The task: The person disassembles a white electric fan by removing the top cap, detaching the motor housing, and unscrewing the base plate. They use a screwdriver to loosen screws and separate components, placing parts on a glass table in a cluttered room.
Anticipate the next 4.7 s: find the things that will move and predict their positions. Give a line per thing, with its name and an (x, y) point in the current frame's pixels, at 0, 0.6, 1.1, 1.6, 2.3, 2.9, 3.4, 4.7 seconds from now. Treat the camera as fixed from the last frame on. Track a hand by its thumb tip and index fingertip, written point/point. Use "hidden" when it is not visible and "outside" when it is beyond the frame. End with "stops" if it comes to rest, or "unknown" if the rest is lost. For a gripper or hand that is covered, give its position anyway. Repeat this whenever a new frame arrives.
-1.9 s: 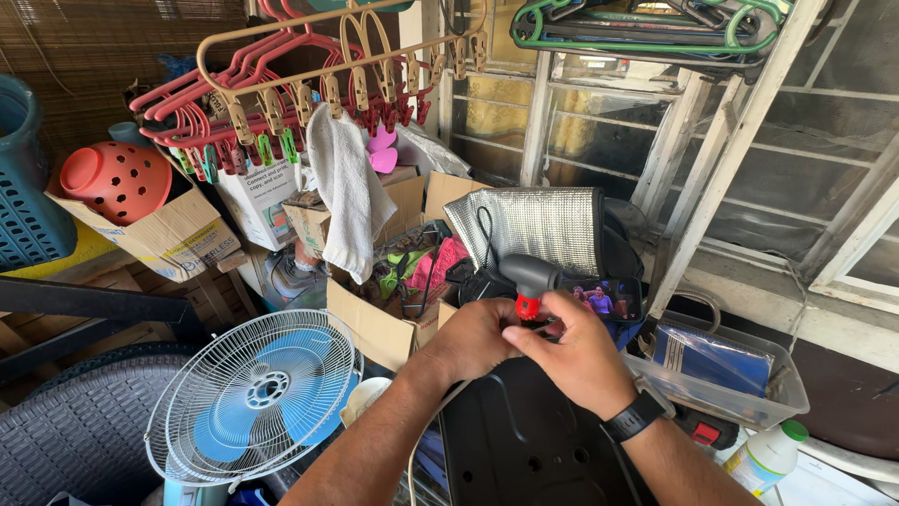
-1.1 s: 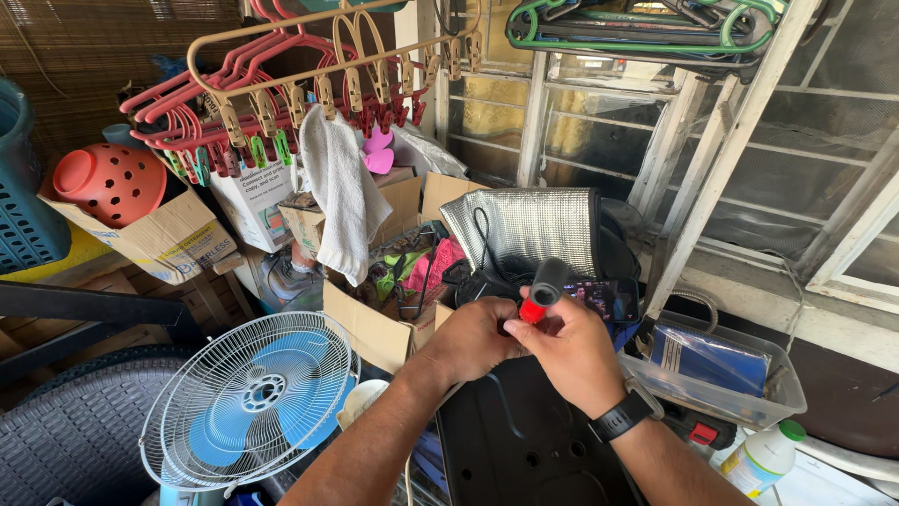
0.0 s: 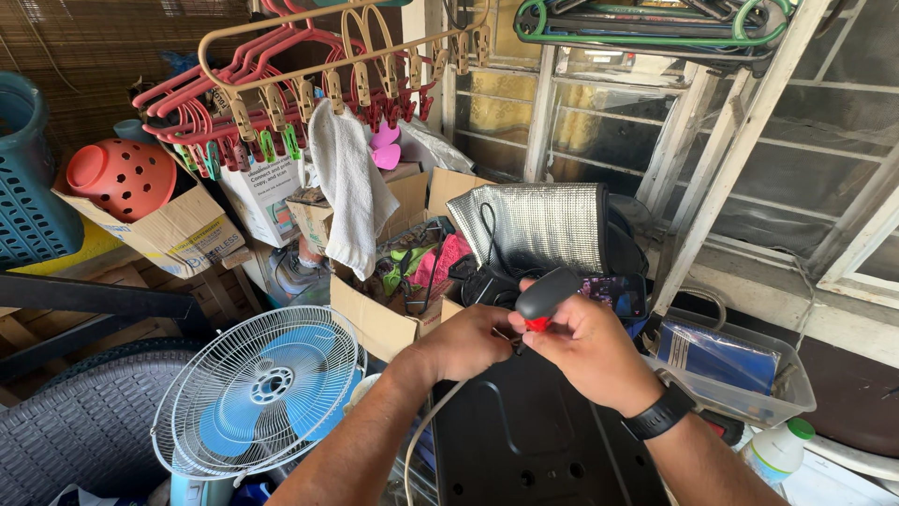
red and gray T-handle screwdriver: (539, 313) (547, 326) (550, 319) (556, 311) (560, 304) (543, 325) (540, 321) (563, 308)
white fan stand with black base: (537, 429) (533, 445) stops
left hand: (507, 354)/(531, 342) (509, 368)/(530, 359) (509, 371)/(533, 358) (508, 371)/(526, 359) (507, 367)/(520, 356) stops
right hand: (528, 333)/(519, 304) (536, 353)/(534, 326) (531, 348)/(539, 311) (539, 340)/(530, 311) (541, 330)/(544, 294) (526, 347)/(521, 297) (523, 346)/(520, 304) (551, 336)/(547, 313)

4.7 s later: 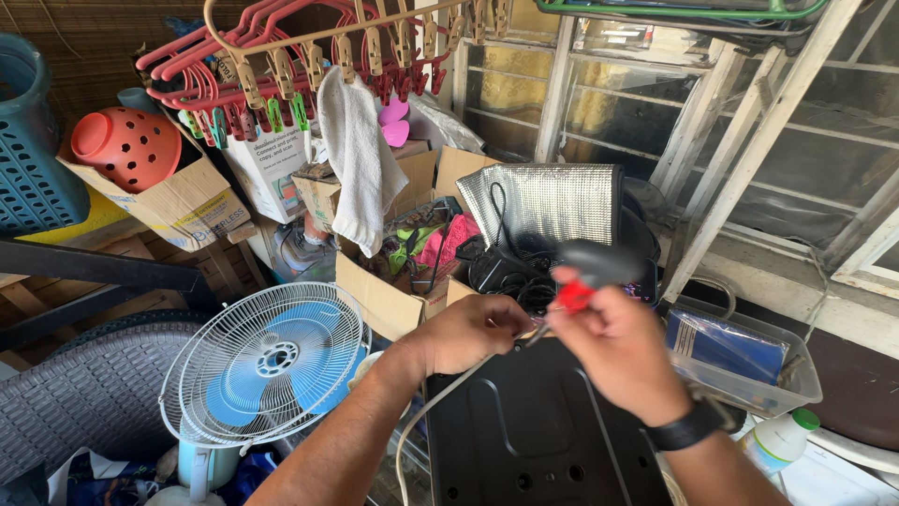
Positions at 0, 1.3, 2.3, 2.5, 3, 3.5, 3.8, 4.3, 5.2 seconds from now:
red and gray T-handle screwdriver: (577, 290) (350, 401) (397, 377) (349, 426) (336, 471) (333, 469) (351, 450) (510, 342) outside
white fan stand with black base: (534, 424) (403, 477) (406, 458) (389, 497) outside outside outside (489, 438) outside
left hand: (510, 348)/(527, 333) (312, 441)/(334, 445) (308, 444)/(325, 438) (309, 463)/(339, 458) (305, 474)/(337, 463) (291, 477)/(316, 487) (306, 427)/(323, 436) (436, 331)/(433, 321) (555, 482)/(541, 489)
right hand: (564, 318)/(561, 295) (353, 427)/(374, 405) (377, 411)/(396, 389) (342, 454)/(359, 423) (327, 486)/(333, 443) (316, 493)/(329, 455) (342, 475)/(353, 444) (494, 380)/(503, 364) outside

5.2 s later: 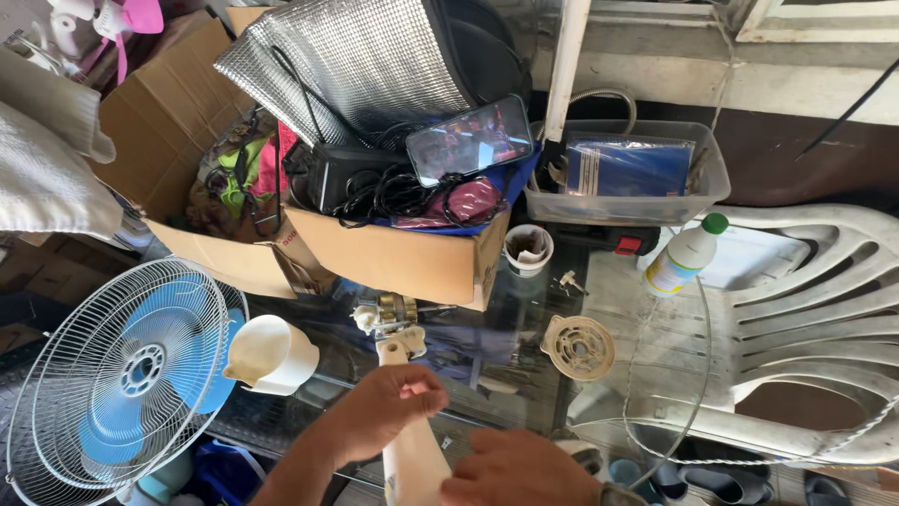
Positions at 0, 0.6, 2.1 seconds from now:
red and gray T-handle screwdriver: (444, 452) outside (535, 308)
white fan stand with black base: (413, 447) (413, 494) (306, 456)
left hand: (445, 402)/(437, 409) (471, 422)/(468, 430) outside/(285, 481)
right hand: outside/(471, 499) outside/(502, 504) (529, 321)/(544, 319)

